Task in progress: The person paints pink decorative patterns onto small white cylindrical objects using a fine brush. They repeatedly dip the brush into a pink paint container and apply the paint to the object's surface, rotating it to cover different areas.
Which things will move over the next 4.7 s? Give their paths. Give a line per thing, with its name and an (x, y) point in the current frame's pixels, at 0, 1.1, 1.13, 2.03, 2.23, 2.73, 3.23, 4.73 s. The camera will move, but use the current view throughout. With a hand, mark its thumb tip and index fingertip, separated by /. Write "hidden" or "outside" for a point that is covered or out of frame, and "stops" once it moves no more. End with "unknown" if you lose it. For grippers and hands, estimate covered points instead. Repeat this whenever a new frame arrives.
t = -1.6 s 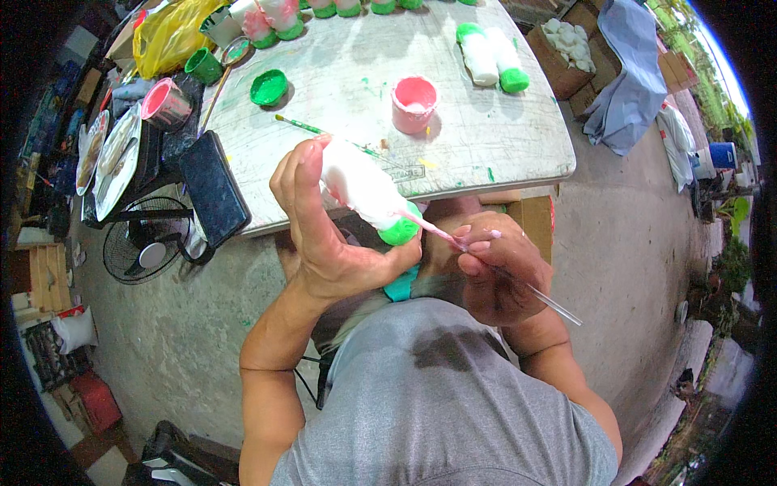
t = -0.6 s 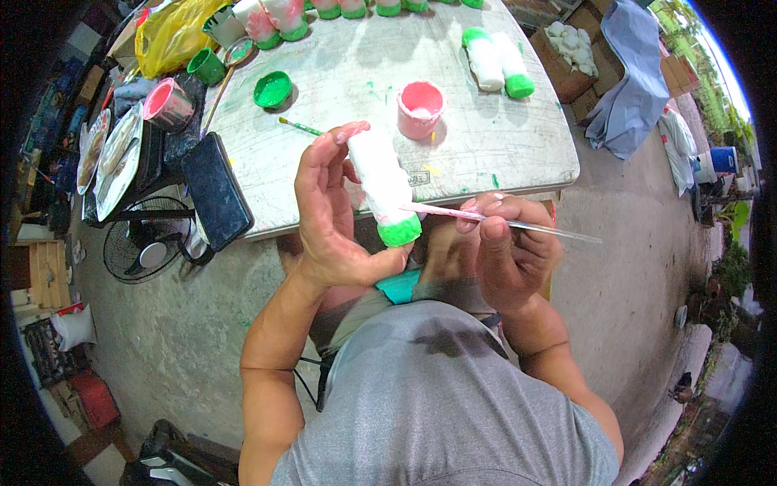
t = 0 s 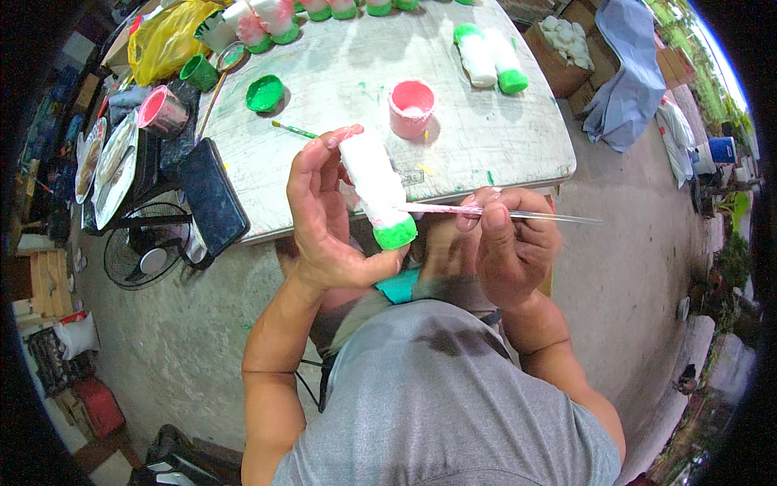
pink-stained paintbrush with clear handle: (495, 213) (491, 220) (491, 220) (497, 221) (497, 223) (496, 221) (494, 236) (504, 243)
left hand: (406, 247)/(316, 134) (400, 263)/(314, 129) (399, 263)/(313, 129) (398, 260)/(324, 131) (398, 258)/(329, 133) (395, 259)/(330, 139) (401, 244)/(343, 140) (409, 256)/(348, 138)
right hand: (488, 214)/(489, 202) (489, 220)/(489, 210) (488, 220)/(488, 211) (483, 219)/(483, 211) (489, 219)/(488, 212) (485, 218)/(488, 209) (475, 232)/(489, 225) (473, 239)/(490, 229)

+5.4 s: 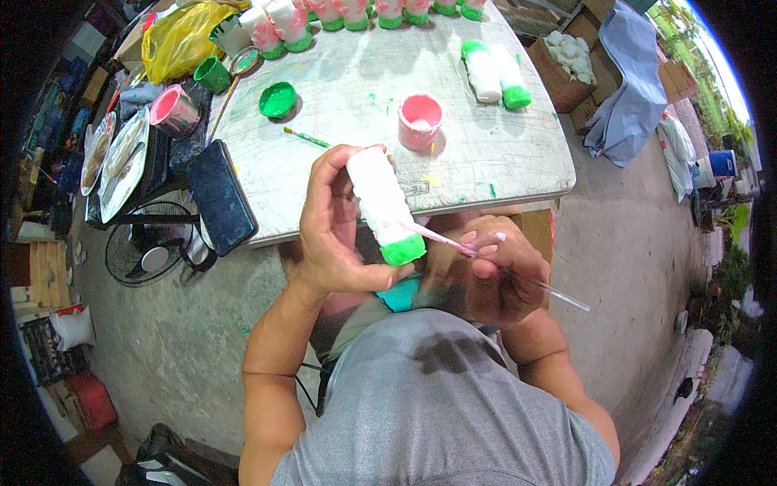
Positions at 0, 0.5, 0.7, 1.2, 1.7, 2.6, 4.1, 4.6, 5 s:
white cylinder with green base: (385, 205) (382, 210) (381, 212) (380, 215) (383, 215) (388, 215) (394, 220) stops
pink-stained paintbrush with clear handle: (490, 260) (505, 203) (496, 193) (484, 181) (489, 182) (500, 215) (490, 230) (497, 233) (493, 250)
left hand: (409, 271)/(355, 146) (403, 271)/(355, 148) (403, 275)/(356, 150) (400, 282)/(354, 151) (400, 282)/(357, 150) (403, 270)/(363, 155) (407, 264)/(379, 160) stops
right hand: (467, 260)/(481, 251) (483, 202)/(486, 195) (489, 184)/(488, 184) (476, 162)/(474, 168) (480, 168)/(478, 173) (458, 211)/(476, 203) (459, 235)/(477, 222) (465, 239)/(478, 226) (465, 249)/(477, 240)

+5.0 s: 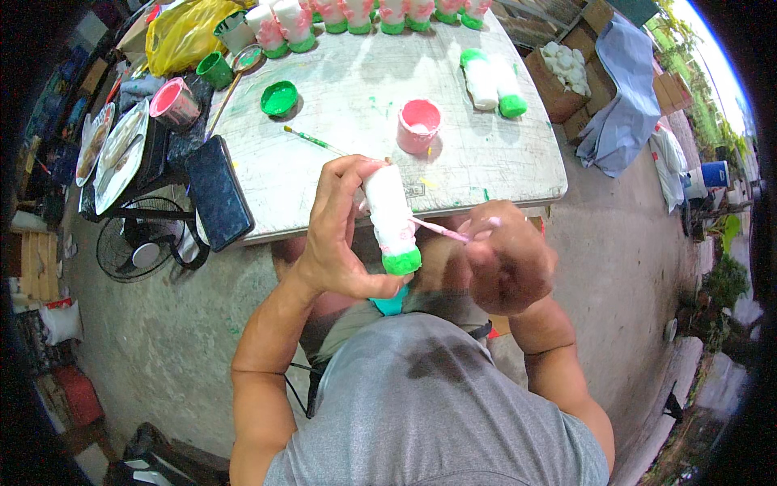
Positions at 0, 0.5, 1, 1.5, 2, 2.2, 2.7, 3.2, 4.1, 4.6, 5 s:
pink-stained paintbrush with clear handle: (488, 250) (505, 220) (507, 225) (445, 109) (510, 120) (528, 113) (529, 169) (505, 204) (504, 211) (499, 249) (502, 270)
right hand: (460, 249)/(473, 240) (473, 211)/(483, 210) (476, 209)/(485, 206) (439, 101)/(449, 98) (486, 127)/(490, 116) (510, 109)/(511, 107) (535, 156)/(524, 155) (493, 197)/(493, 192) (488, 197)/(489, 203) (473, 244)/(487, 236) (461, 258)/(475, 258)

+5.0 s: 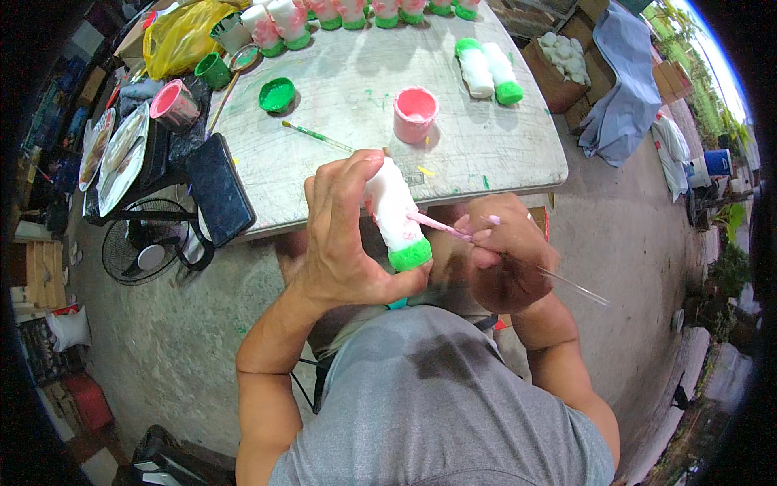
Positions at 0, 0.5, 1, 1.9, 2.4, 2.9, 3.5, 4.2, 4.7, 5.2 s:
white cylinder with green base: (396, 214) (398, 214) (400, 213) (404, 216) (409, 230) (407, 228) (408, 231) (406, 228) stops
pink-stained paintbrush with clear handle: (503, 254) (498, 265) (470, 289) (490, 246) (498, 174) (505, 229) (511, 204) (514, 276) (512, 275) (513, 219)
left hand: (416, 253)/(382, 154) (415, 253)/(387, 155) (438, 252)/(381, 158) (424, 250)/(395, 162) (414, 270)/(410, 170) (414, 268)/(406, 166) (418, 269)/(400, 164) (417, 266)/(394, 168) (420, 267)/(388, 171) (421, 267)/(385, 183)
right hand: (461, 244)/(475, 242) (463, 248)/(472, 248) (440, 270)/(455, 261) (468, 231)/(480, 224) (484, 167)/(477, 177) (487, 231)/(492, 220) (503, 198)/(497, 201) (469, 261)/(479, 263) (474, 262)/(481, 261) (505, 208)/(497, 212)

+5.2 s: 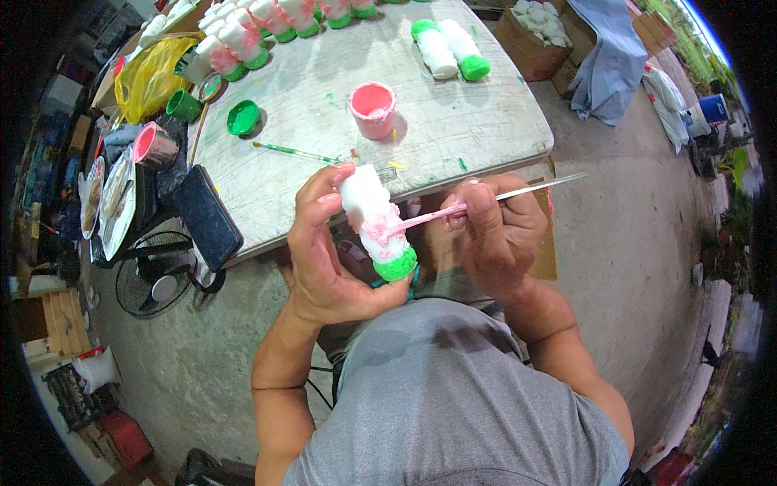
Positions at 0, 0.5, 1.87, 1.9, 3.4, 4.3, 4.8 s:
pink-stained paintbrush with clear handle: (488, 200) (498, 218) (497, 172) (489, 170) (391, 72) (491, 134) (490, 165)
left hand: (404, 263)/(336, 190) (405, 260)/(336, 182) (412, 268)/(343, 186) (412, 267)/(343, 187) (392, 265)/(328, 167) (400, 269)/(335, 179) (402, 267)/(335, 181)
right hand: (477, 189)/(470, 196) (480, 212)/(481, 208) (482, 162)/(473, 168) (479, 161)/(471, 167) (382, 86)/(392, 76) (475, 129)/(467, 132) (454, 162)/(457, 159)

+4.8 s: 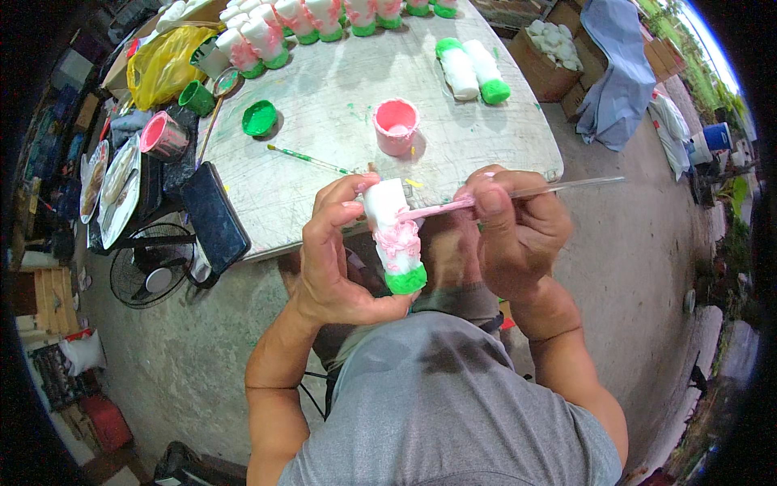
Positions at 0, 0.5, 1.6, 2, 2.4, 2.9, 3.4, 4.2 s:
white cylinder with green base: (395, 237) (401, 238) (402, 240) (406, 246) (402, 244) (408, 245) (411, 250) (407, 244)
pink-stained paintbrush with clear handle: (510, 196) (497, 180) (479, 280) (522, 205) (519, 181) (520, 195) (507, 251) (489, 267)
left hand: (411, 285)/(358, 199) (413, 291)/(358, 205) (412, 284)/(371, 205) (413, 291)/(378, 215) (406, 286)/(382, 227) (411, 279)/(392, 229) (416, 287)/(387, 219) (421, 273)/(387, 226)
right hand: (476, 190)/(479, 187) (495, 168)/(483, 172) (437, 275)/(459, 255) (491, 206)/(493, 199) (498, 180)/(490, 182) (500, 189)/(494, 189) (470, 248)/(489, 233) (459, 267)/(474, 257)

